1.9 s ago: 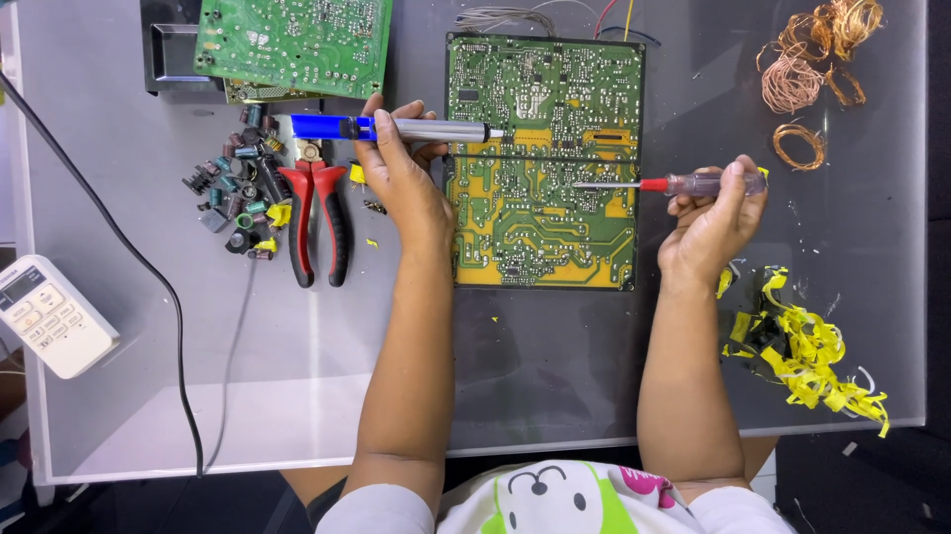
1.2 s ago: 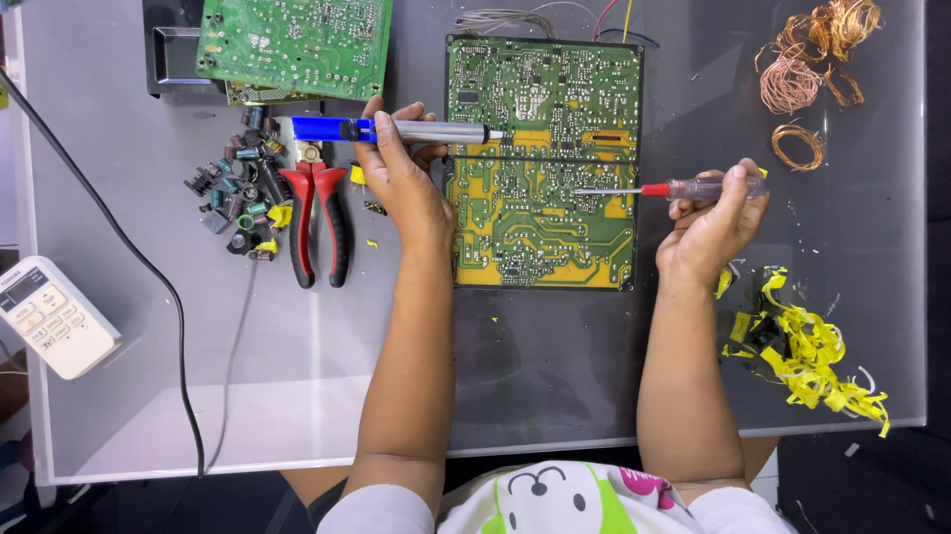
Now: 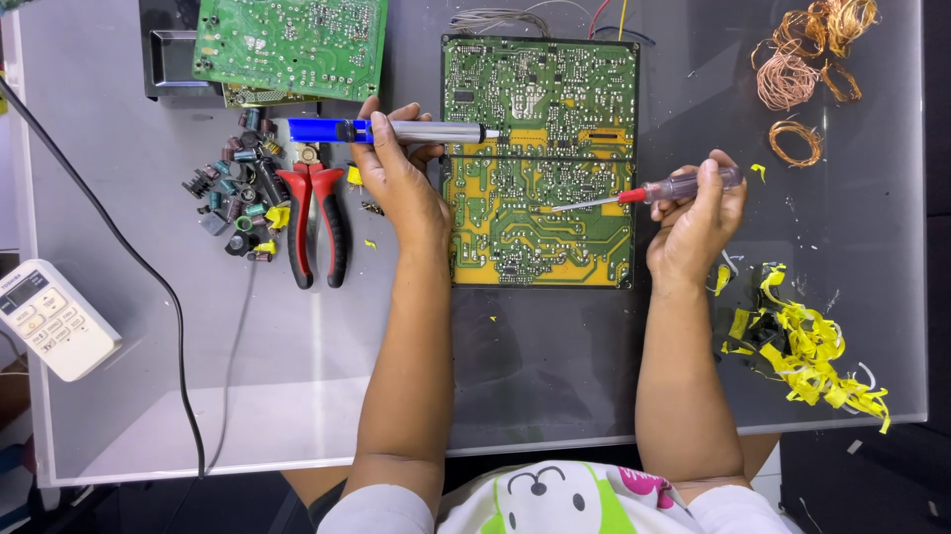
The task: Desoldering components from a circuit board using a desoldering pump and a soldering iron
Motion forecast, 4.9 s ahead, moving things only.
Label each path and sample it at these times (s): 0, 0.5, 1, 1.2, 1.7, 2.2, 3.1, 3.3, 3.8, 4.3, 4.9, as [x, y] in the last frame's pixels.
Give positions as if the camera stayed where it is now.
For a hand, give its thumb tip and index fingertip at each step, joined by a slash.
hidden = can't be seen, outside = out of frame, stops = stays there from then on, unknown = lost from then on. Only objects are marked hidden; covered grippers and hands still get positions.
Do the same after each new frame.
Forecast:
blue and silver desoldering pump: [394, 132] [395, 131] [401, 128] [403, 133] [401, 132] [394, 129] [425, 212] [424, 215] [428, 220] stops
screwdriver with clear and red handle: [648, 193] [643, 194] [640, 190] [633, 192] [635, 192] [643, 192] [673, 221] [682, 232] [662, 252] stops
left hand: [374, 122]/[373, 102] [374, 122]/[373, 101] [374, 120]/[382, 105] [374, 118]/[384, 105] [372, 118]/[382, 105] [369, 123]/[382, 99] [411, 205]/[413, 178] [414, 212]/[415, 183] [422, 215]/[420, 188] stops
right hand: [711, 167]/[713, 159] [701, 161]/[703, 156] [696, 163]/[700, 158] [690, 162]/[691, 155] [693, 161]/[696, 153] [705, 164]/[706, 159] [747, 215]/[757, 206] [755, 242]/[766, 233] [731, 267]/[739, 263] stops

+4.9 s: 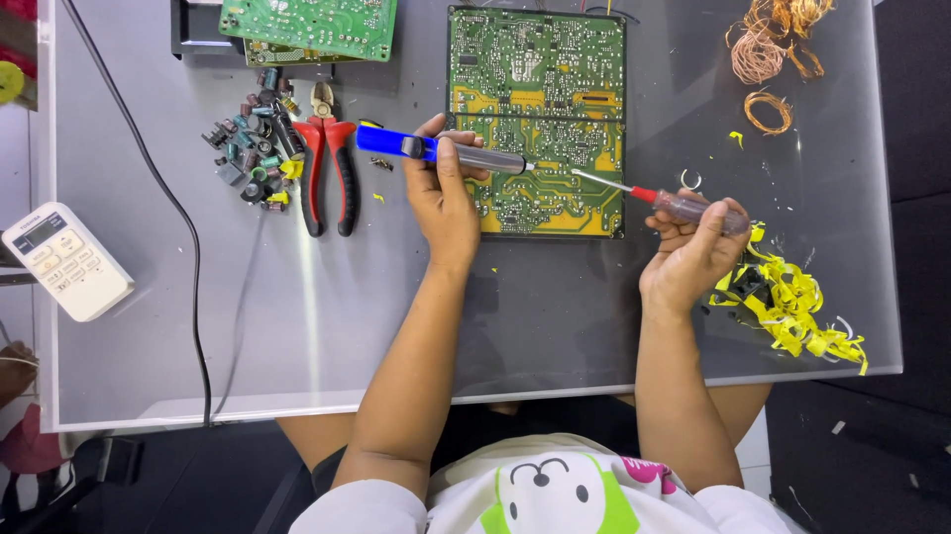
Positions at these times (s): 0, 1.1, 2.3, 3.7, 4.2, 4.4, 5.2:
screwdriver with clear and red handle: [660, 199] [645, 193] [637, 165] [645, 163] [639, 164] [651, 164] [649, 165]
right hand: [725, 209]/[729, 205] [711, 197]/[711, 192] [703, 147]/[699, 149] [707, 145]/[706, 140] [702, 146]/[702, 140] [710, 147]/[711, 140] [710, 149]/[712, 141]

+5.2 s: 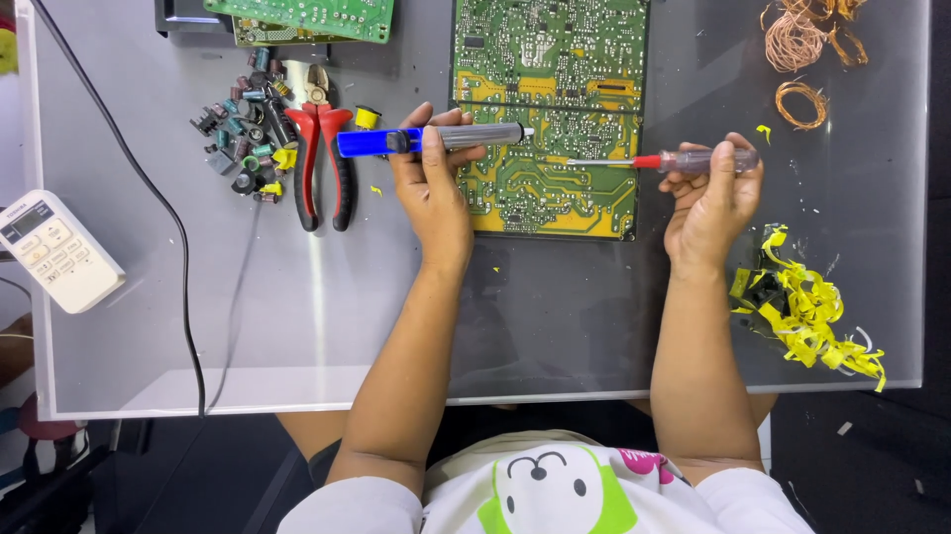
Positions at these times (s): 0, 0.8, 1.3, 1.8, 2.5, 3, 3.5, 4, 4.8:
blue and silver desoldering pump: [435, 138] [435, 136] [435, 138] [437, 137] [438, 136] [438, 137] [435, 137] [431, 134] [411, 118]
screwdriver with clear and red handle: [663, 162] [645, 149] [688, 149] [701, 150] [709, 146] [704, 144] [676, 144] [665, 147] [643, 152]
left hand: [426, 134]/[426, 112] [429, 133]/[426, 111] [430, 134]/[428, 111] [429, 134]/[432, 109] [430, 133]/[433, 109] [430, 132]/[433, 109] [430, 133]/[427, 112] [426, 134]/[421, 111] [387, 113]/[399, 98]
right hand: [730, 148]/[734, 138] [715, 147]/[716, 138] [756, 151]/[758, 146] [767, 153]/[768, 147] [779, 154]/[778, 148] [773, 149]/[772, 144] [748, 149]/[748, 140] [734, 147]/[734, 137] [706, 150]/[711, 140]

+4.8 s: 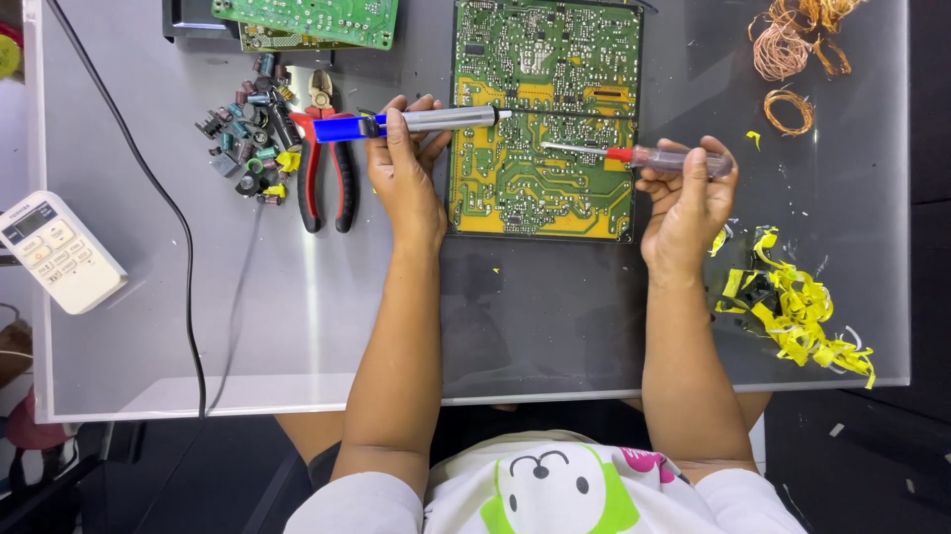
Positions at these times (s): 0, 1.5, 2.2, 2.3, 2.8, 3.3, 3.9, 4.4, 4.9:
screwdriver with clear and red handle: [637, 156] [619, 152] [623, 156] [616, 156] [613, 156] [608, 159] [619, 160] [623, 151] [611, 148]
right hand: [698, 153]/[703, 145] [679, 142]/[683, 134] [685, 146]/[687, 138] [679, 147]/[683, 138] [675, 151]/[680, 138] [673, 153]/[675, 143] [679, 149]/[681, 142] [684, 149]/[687, 144] [671, 149]/[676, 144]

